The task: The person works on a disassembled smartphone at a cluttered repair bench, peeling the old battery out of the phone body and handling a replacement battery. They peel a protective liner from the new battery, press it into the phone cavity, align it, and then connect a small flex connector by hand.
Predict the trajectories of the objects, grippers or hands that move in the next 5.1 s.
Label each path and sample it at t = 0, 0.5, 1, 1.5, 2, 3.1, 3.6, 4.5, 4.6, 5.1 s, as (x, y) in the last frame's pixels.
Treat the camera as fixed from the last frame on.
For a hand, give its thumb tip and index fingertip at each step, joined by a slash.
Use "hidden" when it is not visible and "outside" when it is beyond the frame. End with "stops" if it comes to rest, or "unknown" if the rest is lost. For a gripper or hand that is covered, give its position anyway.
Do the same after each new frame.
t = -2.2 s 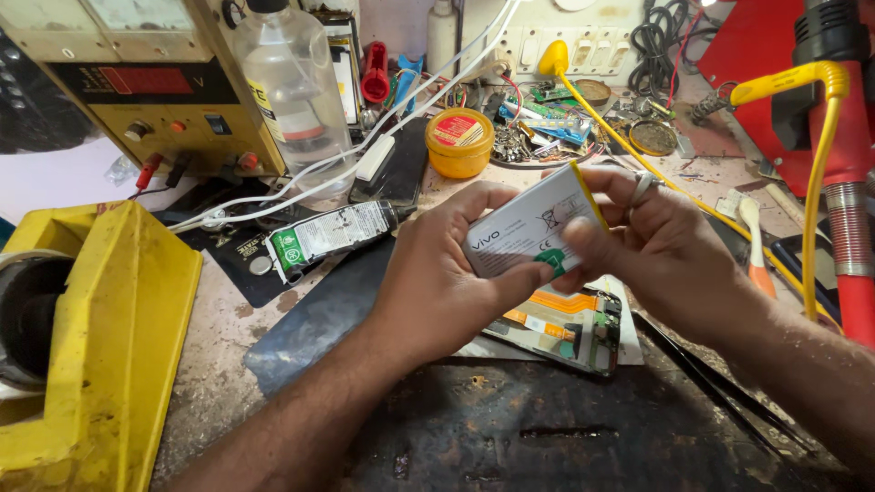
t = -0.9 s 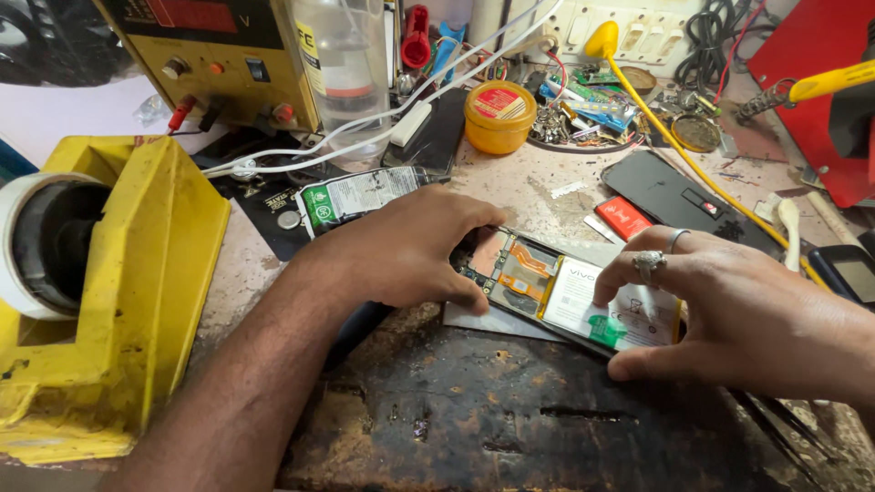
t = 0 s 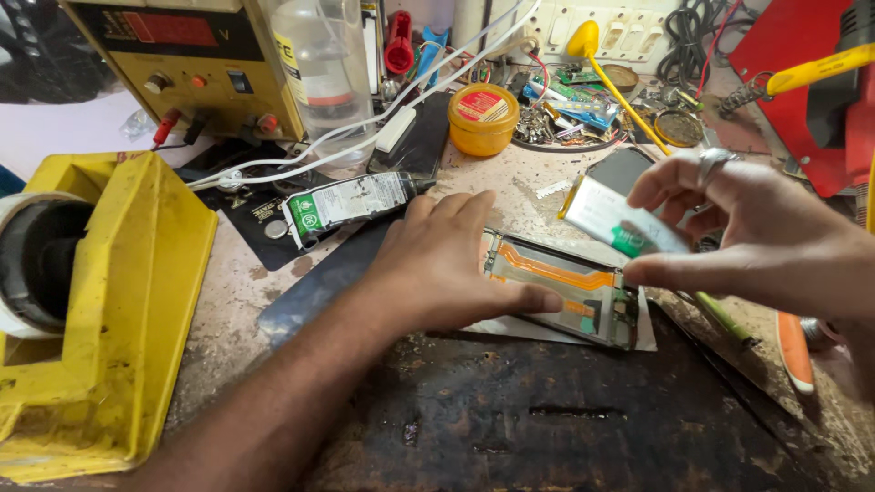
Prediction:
white and silver vivo battery: (626, 224) (616, 282) (590, 297) (568, 292) (555, 285) (546, 292) (547, 292) (521, 279) (506, 273) (463, 274)
opened smartphone body: (543, 284) (537, 294) (533, 293) (535, 286) (534, 282) (538, 291) (539, 290) (504, 278) (495, 275) (446, 272)
left hand: (554, 310)/(479, 190) (537, 305)/(481, 191) (511, 295)/(480, 185) (499, 276)/(487, 193) (485, 260)/(486, 189) (477, 264)/(481, 193) (479, 253)/(479, 197) (447, 309)/(469, 172) (440, 307)/(459, 172) (414, 312)/(434, 185)
right hand: (620, 280)/(632, 215) (622, 335)/(619, 250) (589, 360)/(573, 280) (569, 348)/(548, 277) (560, 342)/(543, 279) (615, 314)/(576, 253) (593, 311)/(562, 272) (510, 295)/(489, 277) (497, 285)/(468, 266) (474, 305)/(425, 273)

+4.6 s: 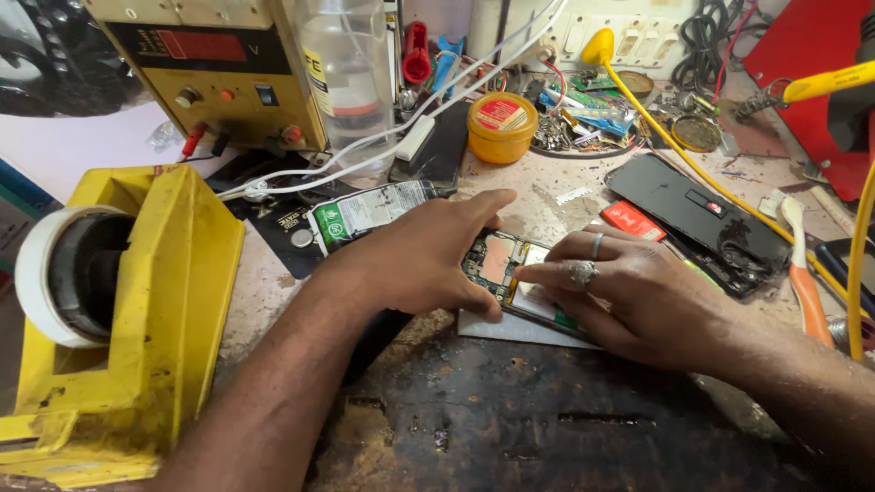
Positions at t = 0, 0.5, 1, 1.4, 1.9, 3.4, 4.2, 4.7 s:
white and silver vivo battery: (558, 287) (514, 288) (562, 296) (568, 295) (582, 302) (542, 310) (567, 318) (571, 315)
opened smartphone body: (547, 288) (520, 281) (555, 293) (559, 293) (564, 299) (530, 293) (552, 302) (557, 302)
left hand: (493, 320)/(506, 187) (466, 325)/(482, 201) (484, 323)/(491, 266) (504, 318)/(520, 245) (522, 347)/(507, 270) (494, 328)/(497, 207) (493, 339)/(499, 215) (493, 341)/(502, 216)
right hand: (551, 298)/(520, 280) (527, 318)/(476, 287) (532, 266)/(525, 239) (535, 257)/(531, 240) (556, 260)/(546, 250) (527, 307)/(506, 279) (556, 292)/(524, 274) (562, 286)/(515, 284)

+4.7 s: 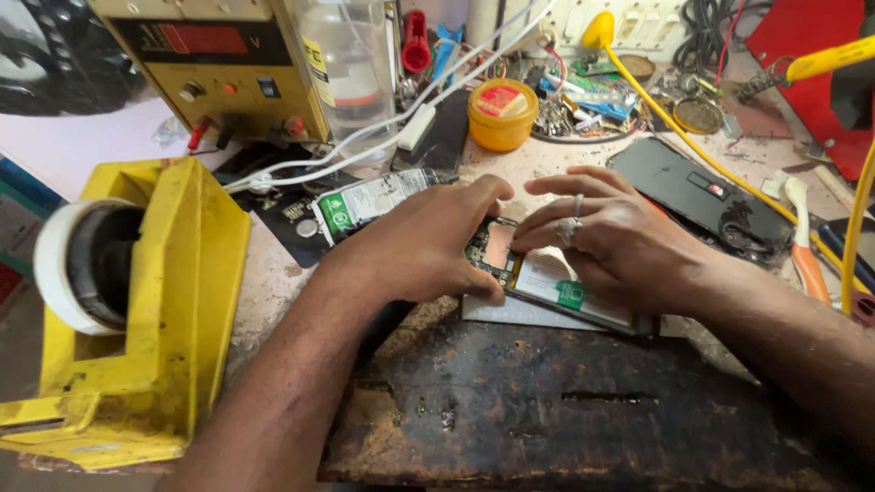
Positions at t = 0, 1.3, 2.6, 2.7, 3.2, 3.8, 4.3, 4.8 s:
white and silver vivo battery: (571, 282) (614, 271) (639, 266) (640, 267) (665, 282) (627, 239) (626, 250) (623, 258)
opened smartphone body: (559, 277) (590, 271) stops
left hand: (499, 305)/(505, 190) (552, 322)/(568, 165) (623, 282)/(611, 277) (626, 288)/(603, 274) (645, 303)/(614, 290) (586, 257)/(595, 253) (600, 262)/(600, 253) (595, 270)/(594, 269)
right hand: (562, 253)/(518, 253) (659, 334)/(625, 223) (712, 266)/(671, 267) (720, 283)/(667, 283) (723, 303)/(687, 293) (662, 262)/(645, 249) (672, 267)/(648, 256) (677, 278)/(664, 276)

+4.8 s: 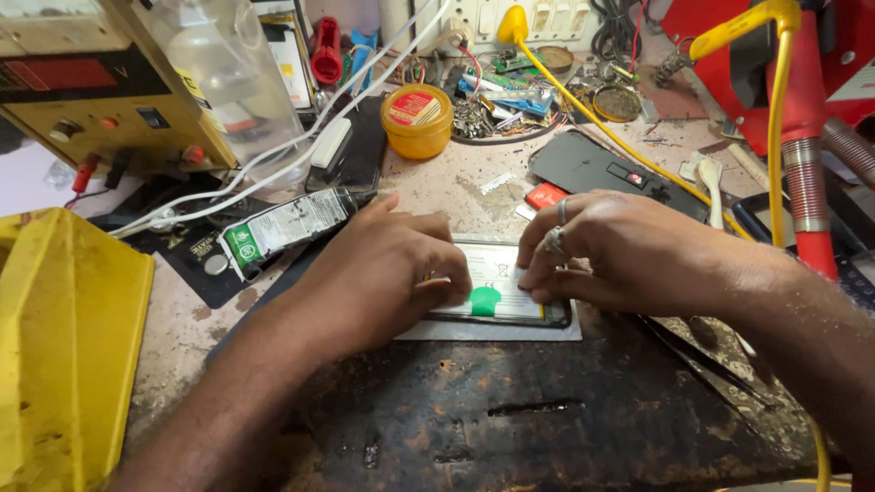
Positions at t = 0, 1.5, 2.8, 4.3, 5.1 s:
left hand: (459, 298)/(459, 297) (443, 308)/(448, 307) (431, 298)/(436, 248) (401, 262)/(421, 241) (390, 265)/(416, 248)
right hand: (539, 298)/(531, 294) (583, 288)/(532, 304) (517, 305)/(514, 190) (543, 303)/(527, 206) (596, 317)/(534, 314)

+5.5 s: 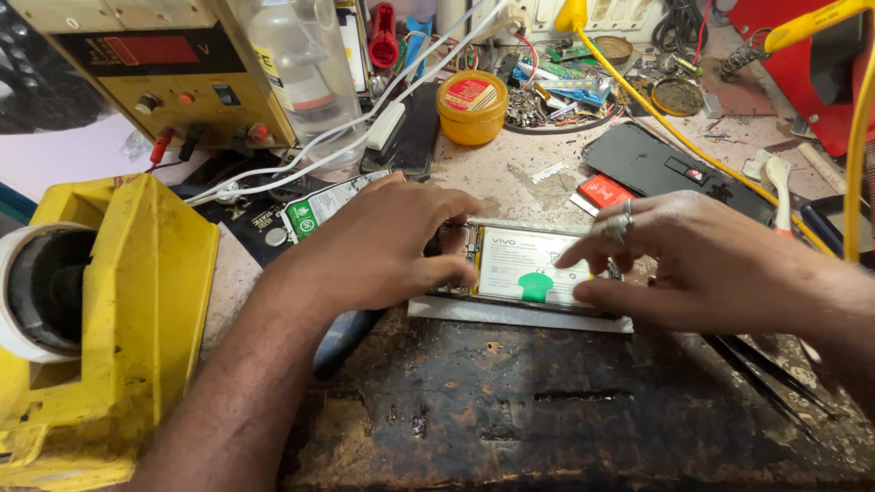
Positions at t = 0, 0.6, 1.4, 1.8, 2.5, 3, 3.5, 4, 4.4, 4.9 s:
white and silver vivo battery: (535, 267) (535, 268) (570, 281) (568, 278) (587, 216) (567, 137) (568, 137) (574, 133) (568, 146) (574, 144)
opened smartphone body: (522, 265) (519, 267) (553, 281) (563, 286) (568, 259) stops
left hand: (471, 280)/(475, 223) (446, 244)/(448, 243) (483, 273)/(478, 275) (532, 249)/(525, 171) (531, 328)/(531, 149) (528, 158)/(514, 110) (563, 175)/(573, 150) (537, 150)/(557, 145) (527, 146)/(542, 165) (556, 149)/(521, 198)
right hand: (578, 299)/(568, 268) (543, 301)/(525, 270) (571, 323)/(568, 288) (582, 307)/(582, 287) (653, 158)/(655, 158) (627, 189)/(616, 146) (623, 170)/(599, 172) (628, 174)/(618, 168) (614, 198)/(606, 194) (617, 195)/(608, 185)

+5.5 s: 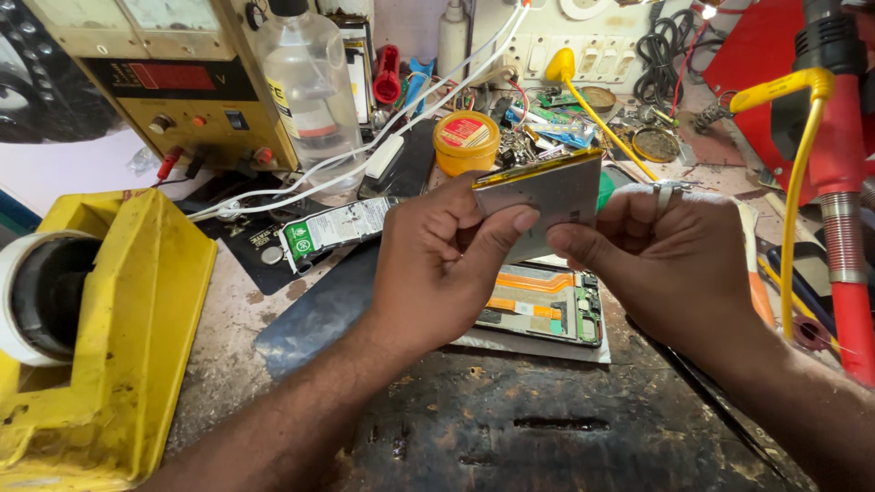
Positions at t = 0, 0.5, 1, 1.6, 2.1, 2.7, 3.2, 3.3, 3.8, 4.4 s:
white and silver vivo battery: (541, 202) (529, 199) (529, 202) (565, 258) (527, 199) (519, 179) (520, 192) (521, 194) (549, 219) (536, 294)
opened smartphone body: (522, 301) (522, 301) (522, 301) (522, 301) (522, 301) (522, 301) (522, 301) (522, 301) (522, 301) (498, 292)
left hand: (524, 214)/(472, 247) (512, 205)/(521, 205) (512, 209)/(515, 205) (554, 246)/(549, 258) (497, 180)/(512, 182) (504, 219)/(505, 166) (516, 237)/(509, 200) (518, 238)/(512, 206) (509, 221)/(529, 202) (436, 343)/(458, 226)
right hand: (564, 240)/(578, 247) (557, 232)/(548, 220) (550, 236)/(547, 229) (599, 214)/(584, 202) (567, 254)/(553, 172) (566, 220)/(535, 229) (561, 225)/(547, 250) (564, 228)/(550, 252) (638, 228)/(552, 229) (541, 345)/(536, 273)

